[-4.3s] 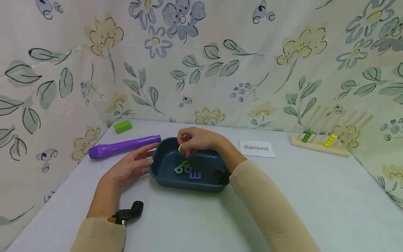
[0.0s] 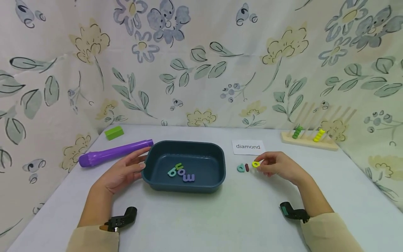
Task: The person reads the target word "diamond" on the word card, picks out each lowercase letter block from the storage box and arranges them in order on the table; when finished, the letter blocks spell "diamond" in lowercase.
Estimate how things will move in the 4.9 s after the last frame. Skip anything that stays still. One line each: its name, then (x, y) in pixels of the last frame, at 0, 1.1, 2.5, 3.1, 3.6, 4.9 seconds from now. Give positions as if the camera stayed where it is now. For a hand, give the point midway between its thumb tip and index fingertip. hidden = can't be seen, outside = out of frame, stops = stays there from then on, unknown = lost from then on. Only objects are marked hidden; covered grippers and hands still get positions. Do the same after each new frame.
right hand: (257, 167) (253, 169) (235, 148) (207, 144) (189, 148) (186, 178)

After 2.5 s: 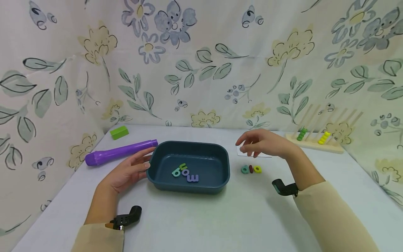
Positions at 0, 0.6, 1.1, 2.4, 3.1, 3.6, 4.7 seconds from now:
right hand: (239, 149) (211, 145) (193, 148) (190, 178) (190, 179) (184, 173) (187, 176)

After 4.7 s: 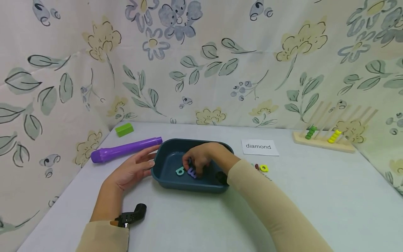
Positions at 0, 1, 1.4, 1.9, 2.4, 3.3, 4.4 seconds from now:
purple letter m block: (192, 172) (192, 152) (197, 146) (200, 139) (213, 137) (243, 140) (279, 154)
right hand: (192, 175) (191, 156) (193, 150) (199, 140) (212, 138) (243, 142) (280, 156)

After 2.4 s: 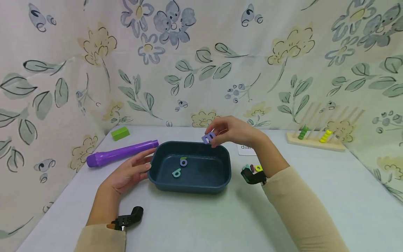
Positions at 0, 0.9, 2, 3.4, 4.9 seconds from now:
purple letter m block: (208, 138) (237, 141) (273, 154) (271, 167) (270, 168)
right hand: (207, 139) (237, 142) (273, 156) (272, 167) (270, 171)

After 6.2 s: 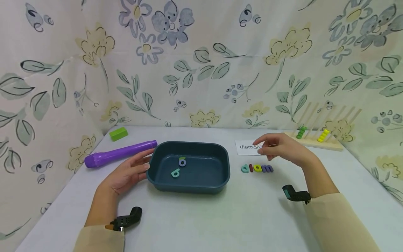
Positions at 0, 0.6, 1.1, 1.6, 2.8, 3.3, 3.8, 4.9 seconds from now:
right hand: (257, 149) (230, 136) (203, 137) (189, 143) (182, 165) (182, 167) (182, 168) (182, 158)

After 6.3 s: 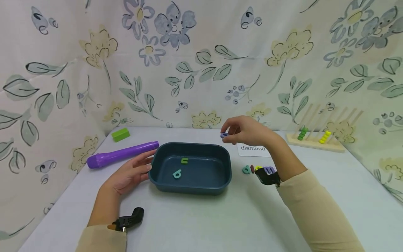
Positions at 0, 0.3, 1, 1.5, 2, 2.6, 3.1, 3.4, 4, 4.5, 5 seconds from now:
lavender letter o block: (224, 135) (234, 137) (252, 145) (262, 146) (272, 154) (280, 157) (282, 165) (280, 167) stops
right hand: (222, 138) (232, 140) (249, 149) (259, 149) (270, 156) (278, 160) (282, 166) (279, 168) (277, 170) (278, 171) (279, 166)

